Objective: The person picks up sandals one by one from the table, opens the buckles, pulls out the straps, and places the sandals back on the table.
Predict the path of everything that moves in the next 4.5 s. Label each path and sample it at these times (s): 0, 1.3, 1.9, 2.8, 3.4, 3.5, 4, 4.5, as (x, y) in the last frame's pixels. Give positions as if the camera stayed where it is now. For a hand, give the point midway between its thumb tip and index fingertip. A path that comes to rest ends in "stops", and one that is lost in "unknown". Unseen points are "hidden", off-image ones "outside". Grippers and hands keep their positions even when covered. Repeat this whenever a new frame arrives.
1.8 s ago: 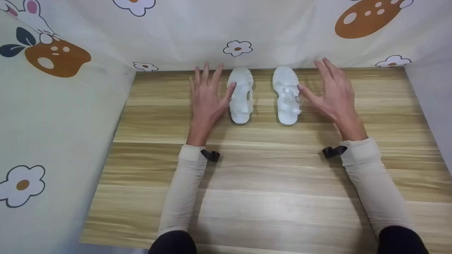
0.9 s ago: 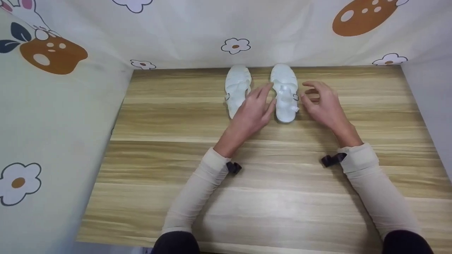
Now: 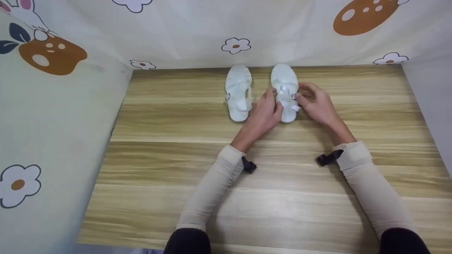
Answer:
white buckle sandal: (285, 92) (286, 93) (285, 94) (282, 106) (281, 119) stops
left hand: (275, 96) (278, 100) (279, 102) (276, 118) (274, 131) (274, 133) (274, 129) (287, 131)
right hand: (293, 91) (293, 91) (292, 94) (291, 107) (294, 115) (293, 117) (289, 124) (289, 130)

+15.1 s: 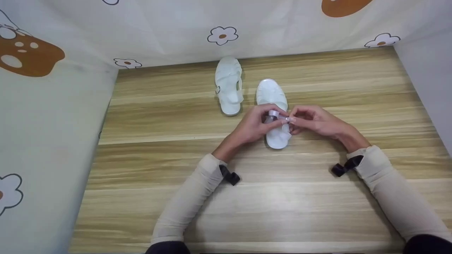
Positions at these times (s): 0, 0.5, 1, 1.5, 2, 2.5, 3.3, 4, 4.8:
white buckle sandal: (273, 114) (273, 113) (274, 113) (273, 114) (273, 114) (274, 114) (274, 114) (275, 104) (274, 84)
left hand: (284, 121) (284, 122) (285, 120) (282, 119) (279, 116) (271, 102) (264, 113) (267, 107) (269, 90)
right hand: (288, 125) (288, 126) (288, 125) (285, 124) (286, 124) (285, 124) (284, 116) (285, 107) (281, 85)

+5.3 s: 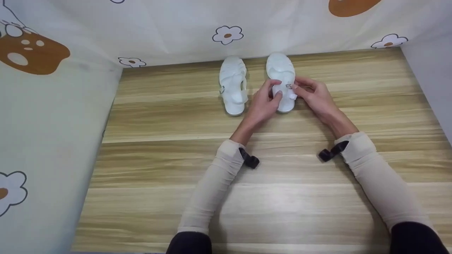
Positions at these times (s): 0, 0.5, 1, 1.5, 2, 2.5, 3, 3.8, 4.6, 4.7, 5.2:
white buckle sandal: (233, 85) (233, 85) (233, 85) (233, 85) (233, 85) (233, 85) (233, 86) (235, 85) (245, 92) (248, 92) (254, 102)
left hand: (278, 89) (281, 90) (279, 88) (259, 74) (232, 72) (219, 81) (220, 84) (225, 86) (234, 93) (236, 95) (240, 104)
right hand: (289, 84) (291, 84) (294, 78) (287, 65) (259, 75) (243, 88) (237, 90) (238, 93) (251, 100) (254, 102) (262, 112)

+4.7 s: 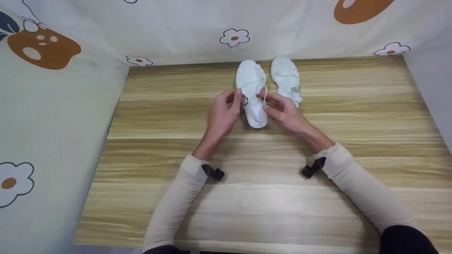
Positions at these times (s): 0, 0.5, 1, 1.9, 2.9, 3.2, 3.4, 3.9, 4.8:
white buckle sandal: (253, 94) (258, 104) (260, 115) stops
left hand: (240, 96) (244, 105) (245, 113) (247, 119) (249, 127) stops
right hand: (258, 103) (265, 113) (266, 124) (267, 117) (252, 126) stops

